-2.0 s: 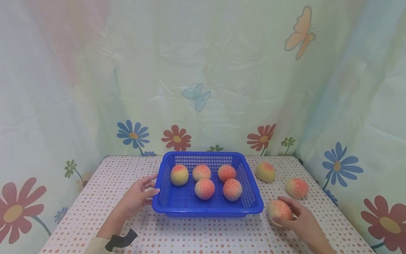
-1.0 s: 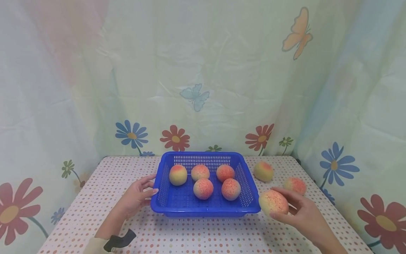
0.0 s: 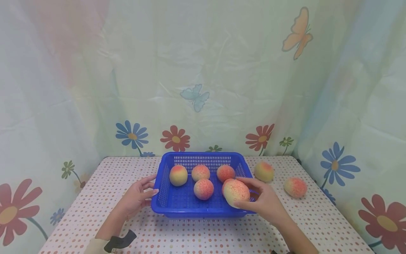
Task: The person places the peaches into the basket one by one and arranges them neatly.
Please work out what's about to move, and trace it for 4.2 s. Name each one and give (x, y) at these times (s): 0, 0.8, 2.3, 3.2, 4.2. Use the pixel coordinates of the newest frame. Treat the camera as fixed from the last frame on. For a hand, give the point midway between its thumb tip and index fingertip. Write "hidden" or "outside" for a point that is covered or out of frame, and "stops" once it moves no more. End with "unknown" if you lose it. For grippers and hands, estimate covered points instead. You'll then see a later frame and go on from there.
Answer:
speckled pink peach: (237, 193) (198, 188) (175, 189) (175, 195) (175, 193)
right hand: (243, 190) (206, 184) (182, 185) (184, 187) (234, 159)

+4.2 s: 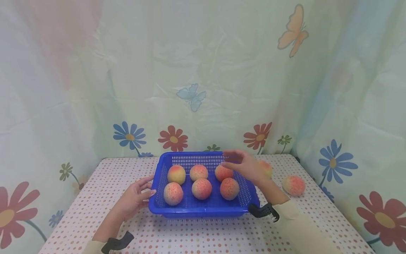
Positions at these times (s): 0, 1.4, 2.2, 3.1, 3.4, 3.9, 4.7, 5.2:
yellow peach with red blush: (266, 169) (262, 169) (262, 170) (264, 168) (263, 168) (252, 170) (222, 183) (205, 188)
right hand: (231, 159) (268, 164) (271, 166) (270, 165) (269, 165) (258, 166) (228, 178) (211, 184)

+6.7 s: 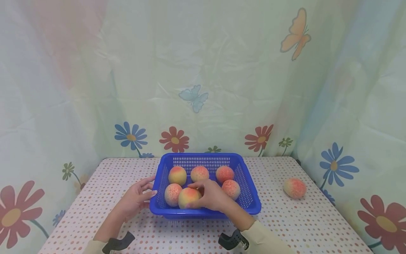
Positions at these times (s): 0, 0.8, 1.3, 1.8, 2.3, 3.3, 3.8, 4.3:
right hand: (195, 197) (201, 196) (212, 192) (227, 187) (249, 178) (298, 174) (304, 178) (304, 180)

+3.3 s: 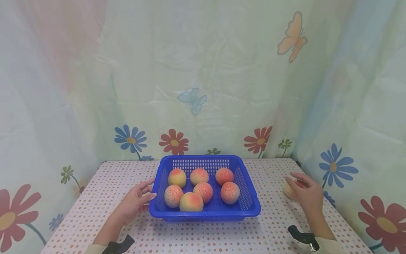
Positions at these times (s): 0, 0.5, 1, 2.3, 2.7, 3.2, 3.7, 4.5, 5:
pink and pale yellow peach: (292, 189) (294, 190) (295, 190) (289, 192) (284, 193) (279, 191) (274, 188) (255, 185) (244, 186)
right hand: (298, 176) (303, 180) (304, 181) (298, 183) (294, 185) (288, 184) (284, 181) (266, 179) (254, 181)

